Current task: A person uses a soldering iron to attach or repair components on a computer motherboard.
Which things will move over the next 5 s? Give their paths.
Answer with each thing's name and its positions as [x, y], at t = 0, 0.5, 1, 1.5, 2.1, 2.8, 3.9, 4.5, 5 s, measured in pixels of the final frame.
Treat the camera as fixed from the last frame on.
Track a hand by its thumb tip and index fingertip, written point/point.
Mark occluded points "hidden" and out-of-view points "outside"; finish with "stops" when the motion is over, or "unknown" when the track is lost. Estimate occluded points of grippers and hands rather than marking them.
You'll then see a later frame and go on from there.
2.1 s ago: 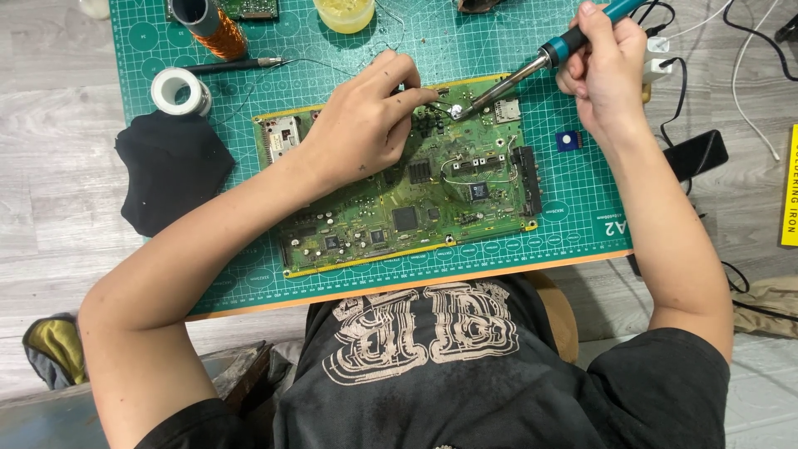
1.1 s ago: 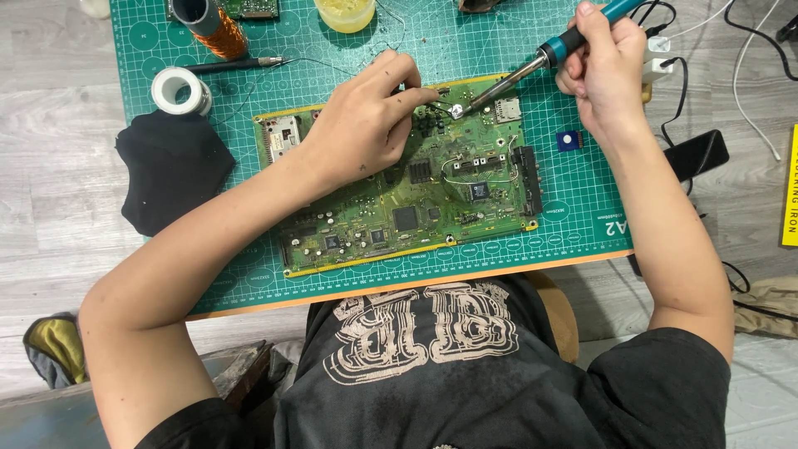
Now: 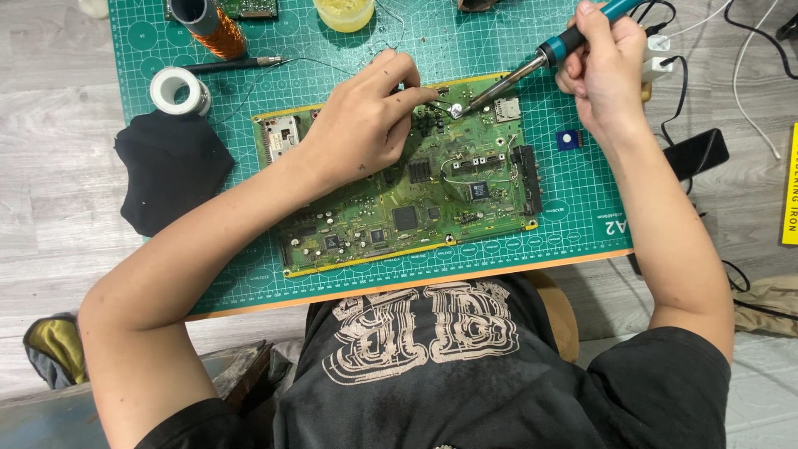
right hand: [579, 6]/[570, 35] [579, 7]/[571, 35] [596, 2]/[586, 32] [593, 1]/[581, 33] outside/[580, 31] stops

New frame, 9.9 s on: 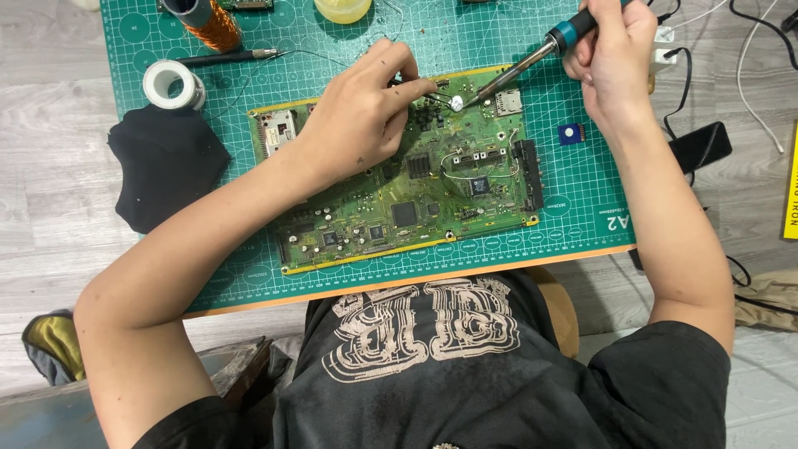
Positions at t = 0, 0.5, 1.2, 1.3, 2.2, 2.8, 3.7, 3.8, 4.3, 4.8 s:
right hand: outside/[587, 33] outside/[585, 28] outside/[589, 25] outside/[588, 27] outside/[588, 30] outside/[588, 24] outside/[587, 29] [592, 6]/[586, 31] [593, 7]/[588, 33] [600, 5]/[591, 31]

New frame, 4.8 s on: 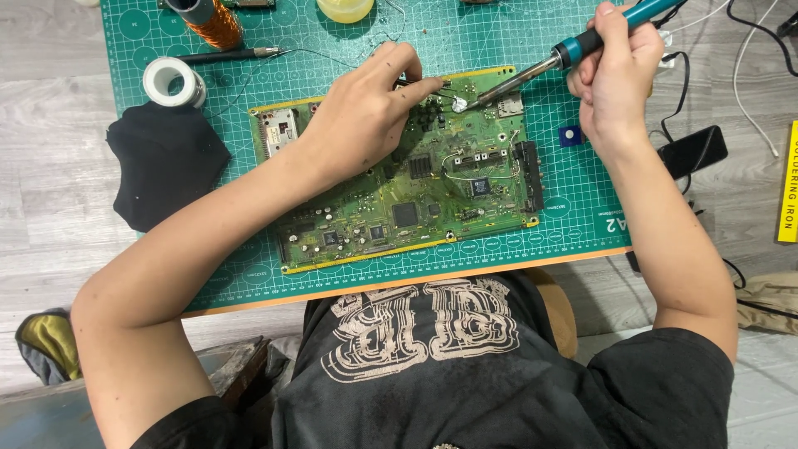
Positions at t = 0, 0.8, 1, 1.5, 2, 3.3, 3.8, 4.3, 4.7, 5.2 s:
right hand: [602, 8]/[593, 34] [622, 3]/[608, 30] [611, 4]/[600, 35] [593, 2]/[583, 35] [611, 1]/[600, 29] [597, 1]/[587, 34] [602, 1]/[595, 35] [601, 1]/[591, 33] [601, 1]/[590, 33] [635, 4]/[616, 32]

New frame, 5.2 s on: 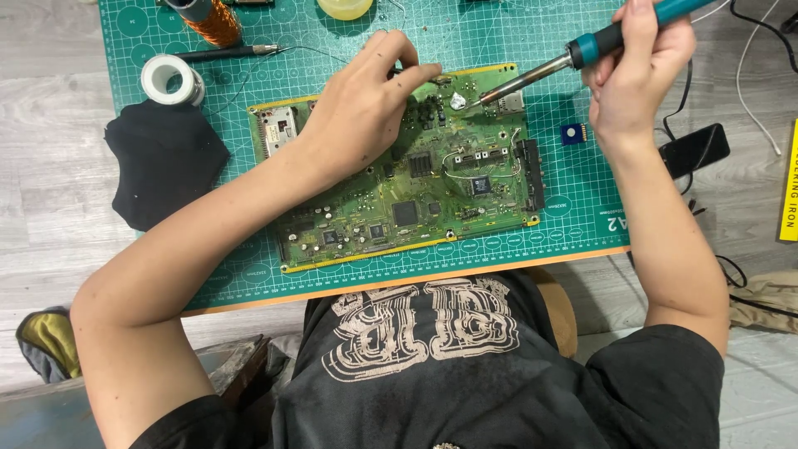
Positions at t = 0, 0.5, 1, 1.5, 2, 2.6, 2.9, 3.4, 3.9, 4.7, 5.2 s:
teal-handled soldering iron: [586, 50] [584, 58] stops
right hand: [639, 0]/[620, 29] [629, 13]/[613, 29] [625, 23]/[613, 34] [630, 22]/[619, 33] stops

